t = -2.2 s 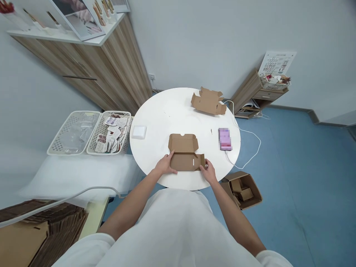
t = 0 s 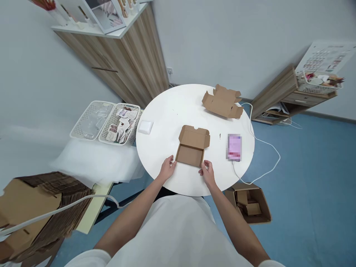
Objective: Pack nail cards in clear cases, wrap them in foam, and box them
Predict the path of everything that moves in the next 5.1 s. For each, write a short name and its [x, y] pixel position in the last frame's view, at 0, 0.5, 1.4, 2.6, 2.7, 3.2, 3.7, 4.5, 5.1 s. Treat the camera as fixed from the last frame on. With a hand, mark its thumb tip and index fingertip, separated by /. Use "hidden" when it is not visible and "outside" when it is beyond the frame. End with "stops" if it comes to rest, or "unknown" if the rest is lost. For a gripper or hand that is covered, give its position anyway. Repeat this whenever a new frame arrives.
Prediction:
white foam-wrapped case: [146, 127] [146, 127] [148, 128] [188, 152] [188, 152] [190, 155] stops
left hand: [175, 162]/[174, 156] [145, 147]/[143, 143] [142, 130]/[144, 125] [185, 161]/[185, 149] [186, 160]/[185, 149] [189, 165]/[186, 152] [181, 143]/[179, 140] [179, 146]/[183, 140] [176, 153]/[181, 142]
right hand: [204, 164]/[205, 162] [175, 158]/[177, 154] [151, 131]/[154, 128] [192, 158]/[195, 155] [192, 158]/[195, 155] [194, 163]/[196, 159] [208, 152]/[209, 152] [207, 147]/[206, 141] [206, 154]/[205, 145]

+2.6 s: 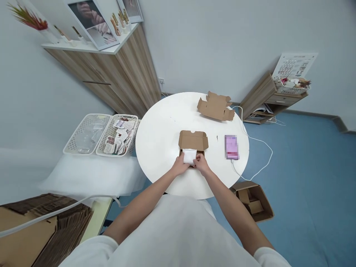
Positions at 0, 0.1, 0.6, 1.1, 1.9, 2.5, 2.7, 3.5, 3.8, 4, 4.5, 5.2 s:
brown cardboard mailer box: [192, 147] [192, 147] [192, 147] [194, 152] [194, 149] [193, 156] [192, 156] [192, 160] [192, 162] [193, 163] [193, 159] [191, 159]
left hand: [188, 165]/[186, 154] [188, 164]/[186, 154] [192, 169]/[187, 157] [182, 148]/[180, 145] [180, 151]/[183, 145] [178, 158]/[182, 147] [177, 152]/[181, 150] [180, 168]/[179, 160] [184, 175]/[182, 160] [186, 177]/[182, 159] [180, 162]/[181, 157] [182, 162]/[181, 153]
right hand: [194, 161]/[196, 158] [194, 161]/[196, 158] [196, 166]/[198, 162] [208, 154]/[209, 154] [207, 149]/[206, 144] [207, 156]/[205, 148] [210, 157]/[205, 150] [204, 171]/[206, 162] [201, 176]/[204, 164] [204, 174]/[205, 162] [206, 154]/[204, 158] [205, 154]/[202, 154]

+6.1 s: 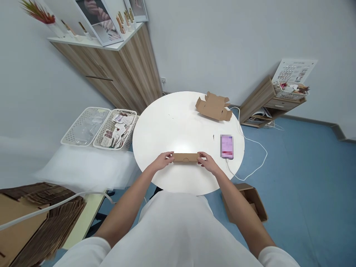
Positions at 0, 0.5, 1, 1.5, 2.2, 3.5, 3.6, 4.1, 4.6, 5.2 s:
brown cardboard mailer box: [185, 157] [186, 159] [186, 162] [186, 167] [200, 171] hidden hidden hidden hidden hidden
left hand: [174, 158]/[174, 153] [175, 167]/[175, 159] [176, 166]/[172, 160] [175, 169]/[175, 162] [189, 173]/[187, 165] [223, 192]/[221, 182] [205, 184]/[204, 174] [138, 184]/[139, 176] [124, 186]/[123, 181] [97, 150]/[100, 147]
right hand: [198, 158]/[197, 153] [196, 169]/[197, 163] [198, 166]/[200, 164] [195, 174]/[199, 170] [206, 185]/[210, 181] [251, 211]/[248, 206] [234, 198]/[233, 193] [154, 176]/[158, 165] [138, 171]/[139, 167] [115, 147]/[114, 146]

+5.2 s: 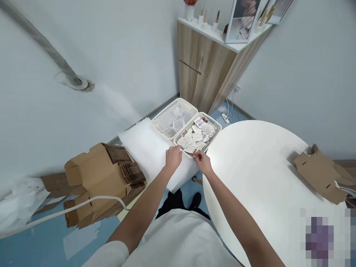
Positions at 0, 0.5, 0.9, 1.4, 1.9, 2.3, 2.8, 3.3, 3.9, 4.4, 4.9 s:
press-on nail card: hidden [185, 143] [187, 140] [210, 162] [232, 184] [249, 207] [259, 221] [259, 225] [249, 213] [219, 170] [215, 164]
left hand: [180, 152]/[181, 148] [180, 145]/[181, 145] [183, 143]/[184, 140] [205, 161]/[206, 160] [227, 184]/[225, 180] [247, 208]/[244, 203] [257, 231]/[256, 210] [255, 233]/[261, 212] [243, 217]/[247, 205] [216, 175]/[217, 164] [210, 169]/[212, 159]
right hand: [196, 158]/[193, 155] [186, 144]/[184, 141] [191, 141]/[191, 137] [216, 165]/[215, 162] [241, 194]/[237, 192] [264, 222]/[259, 212] [273, 239]/[271, 223] [266, 243]/[270, 226] [255, 230]/[261, 213] [224, 179]/[228, 168] [217, 173]/[222, 163]

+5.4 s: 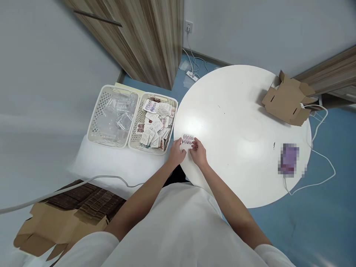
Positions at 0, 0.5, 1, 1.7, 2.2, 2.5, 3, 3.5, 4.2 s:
clear hinged plastic case: hidden hidden hidden hidden [111, 131] [106, 132] [159, 159] [246, 187] [263, 192]
left hand: [183, 150]/[183, 138] [183, 152]/[182, 140] [174, 178]/[170, 168] [114, 150]/[107, 141] [106, 134]/[102, 124] [101, 137]/[97, 126] [148, 160]/[146, 150] [237, 193]/[231, 181] [261, 197]/[253, 179]
right hand: [191, 150]/[194, 138] [192, 151]/[195, 140] [202, 166]/[200, 161] [128, 143]/[125, 135] [112, 141]/[114, 126] [110, 140]/[112, 125] [169, 159]/[169, 148] [258, 196]/[255, 183] [276, 198]/[273, 187]

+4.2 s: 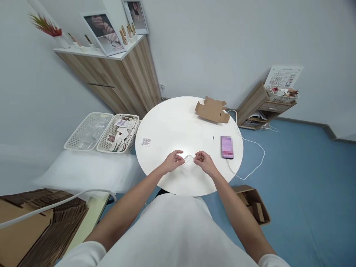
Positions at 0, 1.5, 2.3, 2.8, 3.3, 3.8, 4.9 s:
clear hinged plastic case: [189, 160] [191, 170] [194, 168] [193, 170] [191, 164] [189, 164] [190, 158]
left hand: [184, 162]/[183, 154] [189, 182]/[191, 160] [193, 179]/[193, 160] [186, 175]/[186, 166] [185, 177]/[185, 168] [184, 172]/[182, 166] [185, 170]/[183, 164]
right hand: [195, 161]/[196, 156] [197, 181]/[195, 168] [199, 179]/[197, 164] [199, 166]/[196, 162] [199, 155]/[193, 159] [196, 173]/[195, 164] [194, 172]/[194, 165]

